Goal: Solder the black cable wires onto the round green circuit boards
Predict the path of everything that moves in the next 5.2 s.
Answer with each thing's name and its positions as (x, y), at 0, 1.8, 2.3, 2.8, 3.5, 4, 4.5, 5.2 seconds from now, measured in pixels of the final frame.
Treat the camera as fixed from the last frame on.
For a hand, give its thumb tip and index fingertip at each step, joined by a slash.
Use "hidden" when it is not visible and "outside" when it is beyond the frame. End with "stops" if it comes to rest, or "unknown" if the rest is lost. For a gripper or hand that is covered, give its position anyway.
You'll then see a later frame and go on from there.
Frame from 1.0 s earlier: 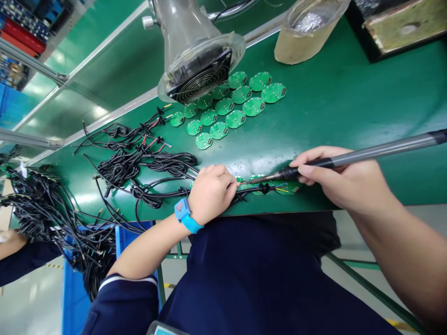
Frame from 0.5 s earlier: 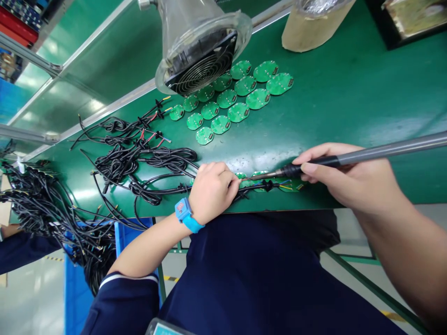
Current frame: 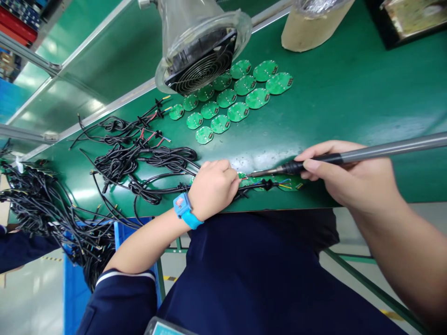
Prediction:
soldering iron: (339, 159) (344, 157) (372, 168) (432, 188) (406, 186) hidden hidden (412, 192)
black cable with coloured wire ends: (244, 188) (221, 194) (221, 194) (254, 183) (260, 184) (259, 184) (260, 185) (267, 186)
left hand: (239, 179)/(234, 183) (143, 138)/(144, 139) (190, 158)/(200, 152) (257, 175)/(262, 178) (260, 175)/(258, 183) (258, 176)/(259, 181) (259, 180)/(257, 179) (269, 179)/(252, 184)
right hand: (299, 162)/(296, 161) (324, 161)/(330, 146) (321, 163)/(328, 148) (360, 176)/(358, 176) (340, 178)/(336, 176) unknown

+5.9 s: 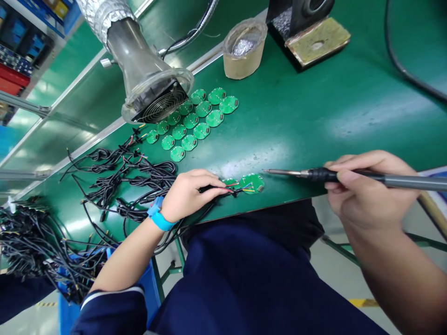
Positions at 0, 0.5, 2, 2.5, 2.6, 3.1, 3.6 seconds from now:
soldering iron: (353, 178) (377, 179) (360, 182) (360, 182) (361, 182) (360, 185) (373, 180)
black cable with coloured wire ends: (220, 195) (243, 186) hidden hidden hidden hidden hidden
left hand: (227, 191)/(228, 189) (250, 183)/(250, 180) (252, 179)/(247, 185) (257, 181)/(249, 186) (258, 180)/(251, 186) (260, 181)/(252, 188) (262, 181)/(254, 190)
right hand: (330, 173)/(336, 170) (339, 173)/(345, 173) (332, 175)/(336, 175) (326, 177)/(330, 177) (325, 178)/(329, 178) (323, 181)/(326, 178) (348, 174)/(356, 172)

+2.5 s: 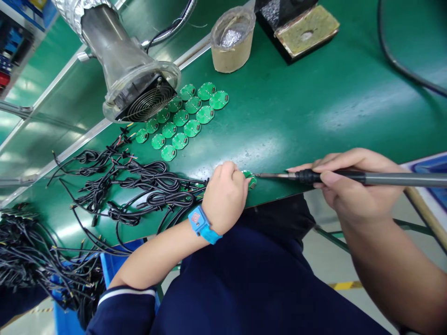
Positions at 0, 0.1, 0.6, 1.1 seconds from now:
soldering iron: (349, 177) (350, 178) (349, 180) (361, 175)
right hand: (316, 173)/(320, 173) (315, 174)/(319, 174) (313, 177)/(317, 174) (338, 169)/(345, 167)

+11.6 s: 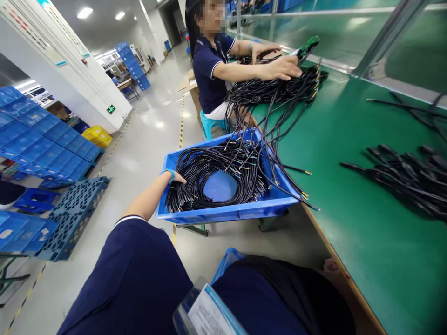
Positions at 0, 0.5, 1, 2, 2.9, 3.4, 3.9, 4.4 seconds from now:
bundle of black cables: (192, 172) (194, 171) (206, 165) (339, 202) (363, 205) (358, 212) (369, 230) (378, 235)
green rubber band: hidden hidden (199, 172) (414, 242) (397, 194) (399, 204) (405, 224) (401, 229)
left hand: (186, 181)/(183, 181) (192, 173)/(189, 172) (213, 173)/(197, 168) (340, 191)/(437, 169) (359, 231)/(387, 231) (384, 250)/(399, 249) (394, 283)/(406, 260) (381, 270)/(414, 252)

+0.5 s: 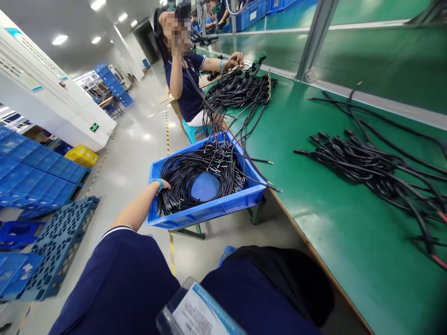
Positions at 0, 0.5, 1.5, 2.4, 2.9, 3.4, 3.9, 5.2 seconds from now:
bundle of black cables: (178, 177) (182, 168) (269, 180) (287, 180) (286, 185) (296, 198) (302, 200) (318, 219)
green rubber band: hidden (177, 176) (310, 197) (303, 168) (306, 175) (314, 188) (314, 193) (336, 209)
left hand: (176, 179)/(173, 178) (188, 174)/(175, 172) (271, 172)/(307, 148) (286, 199)/(305, 196) (299, 208)/(311, 206) (311, 231)/(320, 214) (308, 226)/(325, 208) (301, 238)/(335, 220)

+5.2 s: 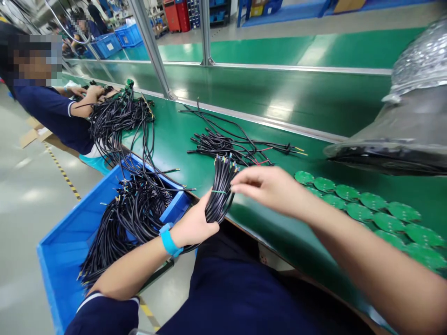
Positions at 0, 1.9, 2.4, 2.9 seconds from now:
right hand: (233, 181)/(234, 183) (145, 153)/(132, 132) (346, 107)/(265, 123) unknown

